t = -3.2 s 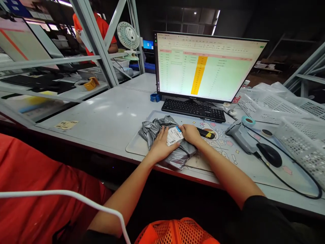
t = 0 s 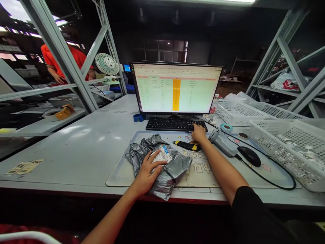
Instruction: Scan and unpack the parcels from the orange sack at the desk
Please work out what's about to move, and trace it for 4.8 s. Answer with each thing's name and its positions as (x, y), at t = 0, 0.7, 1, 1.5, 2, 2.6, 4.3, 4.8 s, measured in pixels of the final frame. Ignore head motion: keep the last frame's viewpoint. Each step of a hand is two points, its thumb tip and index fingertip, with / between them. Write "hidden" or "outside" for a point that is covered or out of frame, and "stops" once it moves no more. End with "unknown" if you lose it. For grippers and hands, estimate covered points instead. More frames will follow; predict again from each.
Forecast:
grey plastic mailer bag: (160, 163) (161, 163) (158, 165) (149, 145) (145, 145) (147, 151) (152, 150) hidden
black and yellow utility knife: (187, 146) (187, 146) (182, 145) (192, 133) (177, 150) (188, 145) hidden (196, 146)
left hand: (160, 166)/(166, 164) (161, 167)/(165, 163) (165, 202)/(168, 170) (140, 141)/(139, 148) (136, 140)/(136, 147) (150, 146)/(150, 144) unknown
right hand: (194, 132)/(192, 125) (185, 136)/(184, 131) (183, 147)/(182, 142) (193, 136)/(189, 130) (181, 151)/(175, 146) (189, 147)/(187, 143) (205, 146)/(208, 158) unknown

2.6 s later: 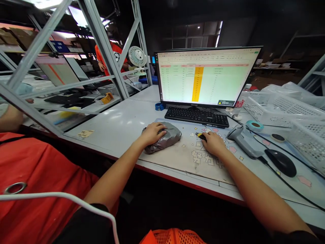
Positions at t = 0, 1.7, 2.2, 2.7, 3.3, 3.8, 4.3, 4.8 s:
black and yellow utility knife: (202, 137) hidden (210, 139) stops
right hand: (203, 139)/(202, 135) (217, 136)/(218, 149) unknown

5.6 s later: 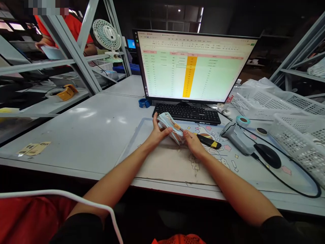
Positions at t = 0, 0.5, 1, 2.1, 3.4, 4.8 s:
clear zip case with light blue trim: (171, 128) (168, 129) (168, 130) (169, 131) (177, 140) (166, 146)
beige adhesive bra cups: hidden (168, 130) (168, 130) (169, 131) (177, 138) (166, 144)
left hand: (171, 127)/(155, 113) (164, 119)/(164, 121) (160, 119)/(163, 122) (166, 125)/(168, 125) (166, 128)/(169, 133) (160, 127)/(159, 127)
right hand: (183, 129)/(177, 136) (183, 132)/(182, 132) (178, 142)/(179, 137) (184, 136)/(182, 139) (194, 128)/(193, 129) (181, 139)/(179, 142)

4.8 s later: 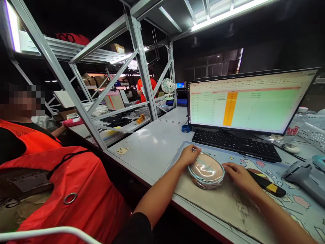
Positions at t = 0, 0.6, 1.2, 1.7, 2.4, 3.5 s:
clear zip case with light blue trim: (206, 169) (213, 171) (212, 163) (212, 164) (210, 173) (210, 173)
beige adhesive bra cups: (206, 167) (214, 169) (216, 164) (251, 152) (210, 159) (226, 159)
left hand: (201, 150)/(199, 149) (209, 188)/(215, 160) (213, 157)/(211, 147) (210, 164)/(207, 151) (217, 164)/(207, 144) (202, 145)/(199, 144)
right hand: (222, 166)/(221, 170) (221, 162)/(224, 171) (219, 164)/(218, 159) (273, 151)/(269, 146) (222, 165)/(221, 152) (242, 150)/(230, 150)

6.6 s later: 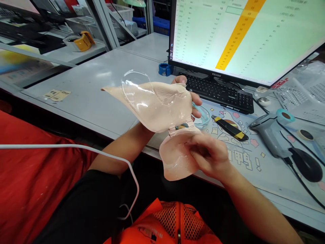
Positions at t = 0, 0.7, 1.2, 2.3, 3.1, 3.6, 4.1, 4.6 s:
clear zip case with light blue trim: (201, 117) (201, 117) (201, 117) (207, 114) (207, 123) (206, 109) (200, 151) (197, 150)
beige adhesive bra cups: (168, 122) (192, 143) (226, 104) (215, 116) (204, 120) (206, 107) (200, 151) (198, 151)
right hand: (191, 149)/(185, 146) (213, 116)/(212, 118) (240, 108)/(251, 98) (235, 120)/(230, 113) (224, 114)/(227, 119) (213, 125)/(218, 115) (216, 124)/(208, 121) (208, 131)/(198, 128)

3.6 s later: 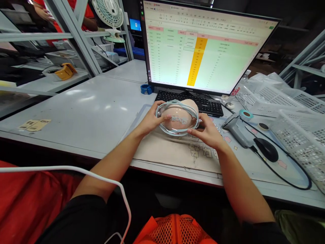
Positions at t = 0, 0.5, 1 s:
clear zip case with light blue trim: (177, 119) (176, 151) (175, 152)
beige adhesive bra cups: (180, 117) (180, 154) (180, 154)
left hand: (171, 115)/(165, 104) (177, 137)/(182, 120) (182, 131)/(185, 129)
right hand: (188, 130)/(192, 122) (187, 129)/(183, 128) (184, 135)/(178, 135)

